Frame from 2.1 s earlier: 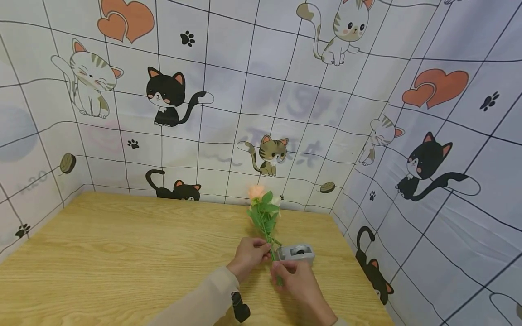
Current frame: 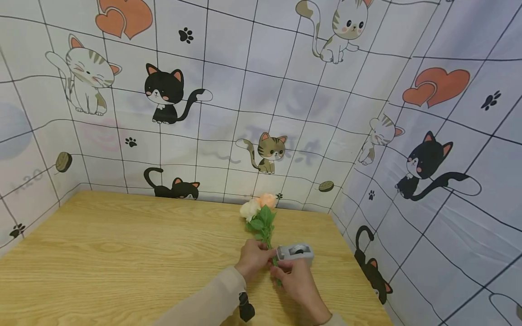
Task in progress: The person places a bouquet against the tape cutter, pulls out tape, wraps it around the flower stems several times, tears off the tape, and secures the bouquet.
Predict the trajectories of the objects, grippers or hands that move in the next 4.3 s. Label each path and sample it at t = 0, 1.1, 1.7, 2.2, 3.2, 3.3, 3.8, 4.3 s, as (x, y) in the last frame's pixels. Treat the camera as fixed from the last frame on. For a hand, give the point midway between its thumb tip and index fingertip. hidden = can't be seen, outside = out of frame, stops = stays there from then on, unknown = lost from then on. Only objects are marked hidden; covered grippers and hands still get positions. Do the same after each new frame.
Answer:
bouquet of peach and white roses: (264, 227) (267, 228) (267, 228) (265, 229) (253, 226) (253, 226) (247, 222) (239, 222)
left hand: (278, 254) (276, 254) (276, 253) (274, 256) (259, 252) (258, 252) (252, 249) (245, 251)
right hand: (275, 268) (273, 273) (273, 274) (271, 272) (253, 277) (252, 278) (246, 277) (240, 280)

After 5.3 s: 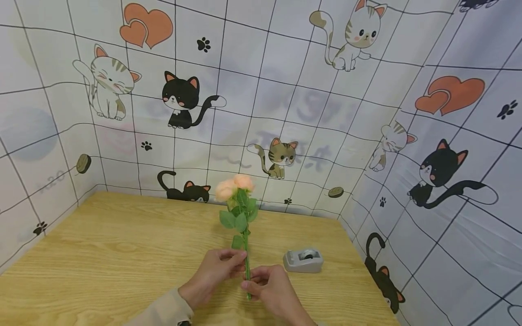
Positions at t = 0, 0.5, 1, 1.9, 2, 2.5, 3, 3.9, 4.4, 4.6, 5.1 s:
bouquet of peach and white roses: (241, 222) (241, 222) (239, 221) (238, 223) (237, 223) (237, 223) (234, 221) (233, 222) (233, 223) (232, 224) (229, 227)

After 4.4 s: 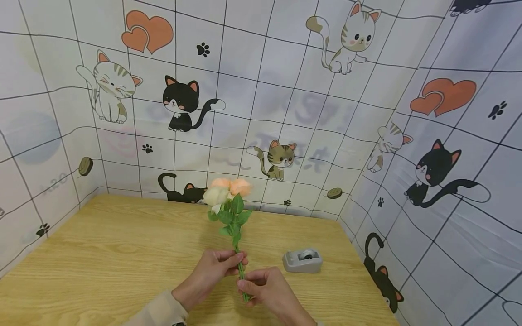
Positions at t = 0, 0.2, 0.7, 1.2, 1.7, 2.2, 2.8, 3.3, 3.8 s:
bouquet of peach and white roses: (233, 224) (232, 224) (229, 228) (231, 227) (244, 226) (268, 220) (296, 213) (315, 219) (314, 231)
left hand: (249, 258) (248, 259) (248, 262) (245, 258) (237, 260) (221, 253) (200, 248) (187, 242) (180, 243)
right hand: (241, 284) (241, 284) (243, 286) (246, 285) (258, 280) (284, 269) (313, 259) (331, 260) (334, 268)

